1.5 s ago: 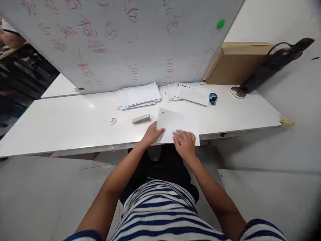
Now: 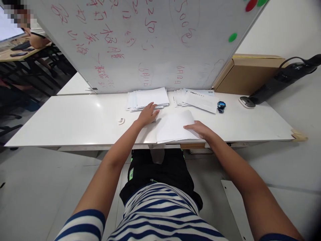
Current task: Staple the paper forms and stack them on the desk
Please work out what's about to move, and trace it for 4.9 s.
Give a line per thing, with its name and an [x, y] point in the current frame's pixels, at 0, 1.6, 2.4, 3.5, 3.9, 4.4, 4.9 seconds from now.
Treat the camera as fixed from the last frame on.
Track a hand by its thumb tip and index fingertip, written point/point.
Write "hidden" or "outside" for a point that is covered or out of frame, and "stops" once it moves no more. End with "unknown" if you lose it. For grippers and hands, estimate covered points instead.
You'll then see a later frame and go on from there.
white paper forms: [176, 127] [169, 97] [154, 97] stops
beige stapler: [153, 118] [151, 127] [151, 126] [152, 126] [152, 126] [153, 127] [152, 124]
left hand: [158, 111]/[157, 106] [153, 122]/[149, 117] [158, 128]/[154, 126] [158, 128]/[154, 125] [158, 128]/[154, 125] [158, 132]/[155, 125] [155, 124]/[155, 123]
right hand: [183, 128]/[185, 125] [179, 98]/[180, 95] [225, 108]/[228, 102] [223, 110]/[223, 102] [223, 110]/[225, 100] [222, 108]/[226, 101] [199, 107]/[197, 104]

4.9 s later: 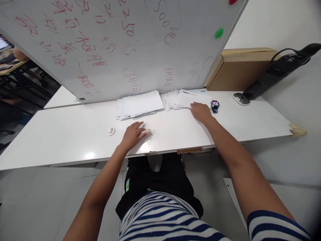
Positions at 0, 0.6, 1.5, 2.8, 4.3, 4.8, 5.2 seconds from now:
PONY printed paper forms: [193, 100] [193, 100] [193, 100] [189, 102] [174, 136] [170, 138] [172, 138]
left hand: [146, 133]/[146, 130] [144, 129]/[142, 126] [144, 128]/[142, 127] [146, 132]/[146, 128] [157, 135]/[159, 137] [152, 133]/[157, 138] [159, 137]/[160, 135]
right hand: [191, 109]/[190, 106] [210, 105]/[219, 98] [209, 102]/[222, 92] [197, 107]/[194, 106] [194, 101]/[191, 99] [174, 156]/[167, 152] [176, 155]/[173, 146]

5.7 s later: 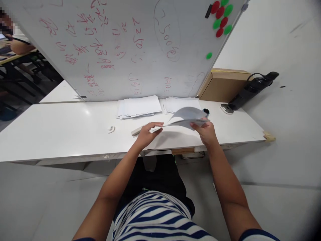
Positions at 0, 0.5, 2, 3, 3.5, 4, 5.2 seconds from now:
beige stapler: [137, 131] [137, 131] [137, 131] [137, 131] [137, 131] [137, 131] [145, 132]
PONY printed paper forms: [186, 118] [174, 125] [172, 133] [169, 125] [169, 124] [169, 125] [174, 147]
left hand: [162, 129]/[162, 128] [161, 130]/[162, 127] [161, 135]/[161, 132] [160, 133]/[159, 131] [160, 133]/[160, 131] [160, 133]/[159, 131] [145, 135]/[146, 129]
right hand: [190, 125]/[192, 121] [184, 129]/[183, 126] [182, 143]/[182, 131] [204, 115]/[209, 110] [204, 116]/[208, 111] [196, 109]/[205, 103] [185, 152]/[184, 149]

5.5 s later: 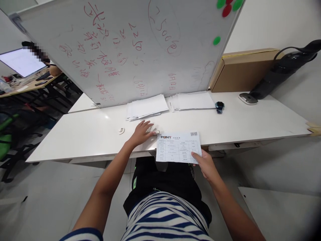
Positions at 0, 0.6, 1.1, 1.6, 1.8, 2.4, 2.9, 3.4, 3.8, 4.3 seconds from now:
PONY printed paper forms: [179, 147] [177, 144] [179, 145] [179, 146] [190, 141] [192, 138] [188, 139] [166, 114] [147, 94] [152, 107]
left hand: [154, 132]/[154, 125] [165, 121]/[164, 115] [170, 125]/[167, 116] [152, 115]/[156, 117] [144, 126]/[147, 124] [149, 138]/[148, 133] [149, 138]/[147, 133] [148, 137]/[147, 134] [147, 136]/[146, 132] [146, 136]/[146, 132]
right hand: [191, 152]/[190, 149] [191, 148]/[189, 145] [191, 149]/[190, 146] [192, 150]/[191, 146] [203, 147]/[204, 143] [203, 146]/[207, 140] [201, 148]/[204, 141] [179, 119]/[181, 112] [157, 97]/[158, 93] [164, 105]/[166, 97]

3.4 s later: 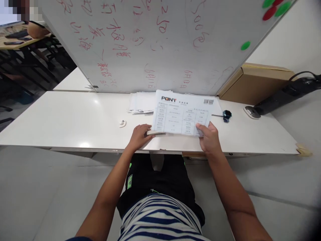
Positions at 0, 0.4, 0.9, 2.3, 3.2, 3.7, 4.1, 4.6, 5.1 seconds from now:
beige stapler: [155, 133] [154, 130] [153, 130] [155, 130] [154, 127] stops
PONY printed paper forms: [182, 114] [160, 87] [159, 102] stops
white paper forms: [217, 106] [217, 106] [217, 106] [197, 106] [193, 127] [203, 141] [204, 142] [186, 144] [181, 143]
left hand: [153, 135]/[152, 131] [152, 134]/[151, 129] [151, 134]/[151, 129] [152, 133]/[152, 130] [176, 137]/[172, 122] [188, 137]/[187, 129] [175, 145]/[175, 146] [162, 155]/[167, 154] [164, 154]/[167, 160]
right hand: [197, 123]/[198, 115] [172, 93]/[172, 89] [173, 103]/[177, 95] [199, 111]/[200, 112] [205, 132]/[206, 133] [211, 140]/[209, 139] [202, 154]/[196, 150] [180, 161]/[176, 154] [194, 150]/[196, 142]

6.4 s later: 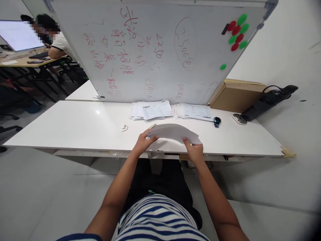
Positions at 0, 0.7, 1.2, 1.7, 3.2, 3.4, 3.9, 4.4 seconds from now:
beige stapler: [151, 127] [151, 127] [151, 127] [152, 129] [157, 133] [157, 134] [154, 134] [151, 135]
white paper forms: [174, 133] [173, 139] [175, 143] [186, 150] [178, 150] [176, 152] stops
left hand: [158, 137]/[158, 133] [160, 138]/[159, 135] [163, 143]/[162, 146] [154, 131]/[152, 128] [161, 129]/[160, 128] [168, 123]/[166, 123] [170, 125]/[166, 123] [171, 130]/[167, 123]
right hand: [184, 138]/[185, 135] [187, 140]/[187, 137] [183, 147]/[181, 147] [195, 159]/[196, 156] [189, 157]/[189, 152] stops

